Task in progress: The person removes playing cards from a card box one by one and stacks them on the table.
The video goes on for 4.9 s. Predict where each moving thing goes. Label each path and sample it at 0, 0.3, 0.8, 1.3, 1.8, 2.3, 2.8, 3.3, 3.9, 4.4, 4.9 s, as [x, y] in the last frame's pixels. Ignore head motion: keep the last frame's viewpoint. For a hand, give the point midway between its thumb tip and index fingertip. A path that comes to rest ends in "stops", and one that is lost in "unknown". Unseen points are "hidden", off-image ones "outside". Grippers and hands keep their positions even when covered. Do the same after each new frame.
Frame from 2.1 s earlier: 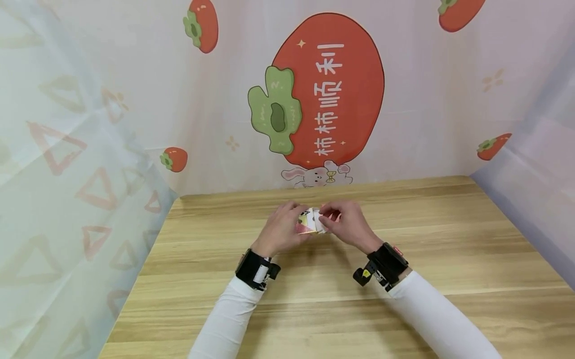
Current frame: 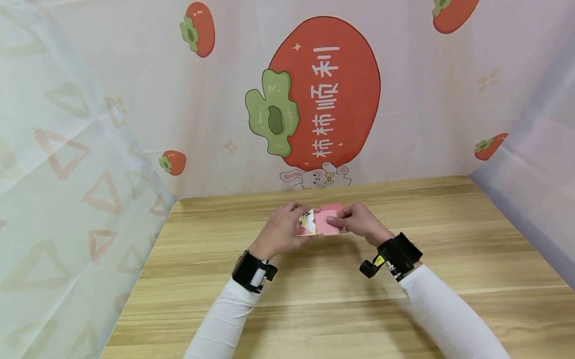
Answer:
pink-backed playing card: [327, 222] [326, 222] [322, 223] [322, 225] [323, 225] [334, 218] [334, 207] [331, 207] [326, 210] stops
left hand: [307, 225] [305, 226] [303, 226] [302, 226] [301, 227] [295, 226] stops
right hand: [328, 225] [330, 225] [321, 222] [316, 233] [324, 232] [336, 224] [335, 217] [330, 217] [326, 220] stops

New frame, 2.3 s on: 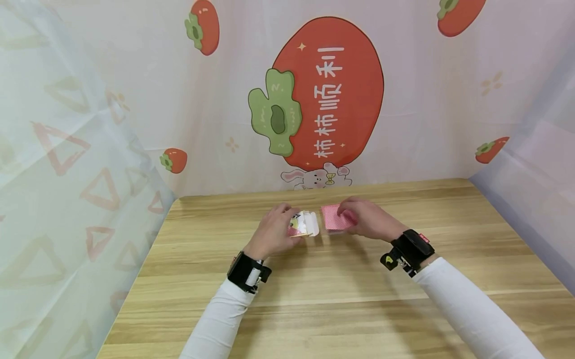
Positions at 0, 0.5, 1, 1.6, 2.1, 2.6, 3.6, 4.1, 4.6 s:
right hand: [337, 225] [336, 217] [331, 217] [327, 221] [325, 221] [325, 222] [324, 223] [325, 222] [332, 220]

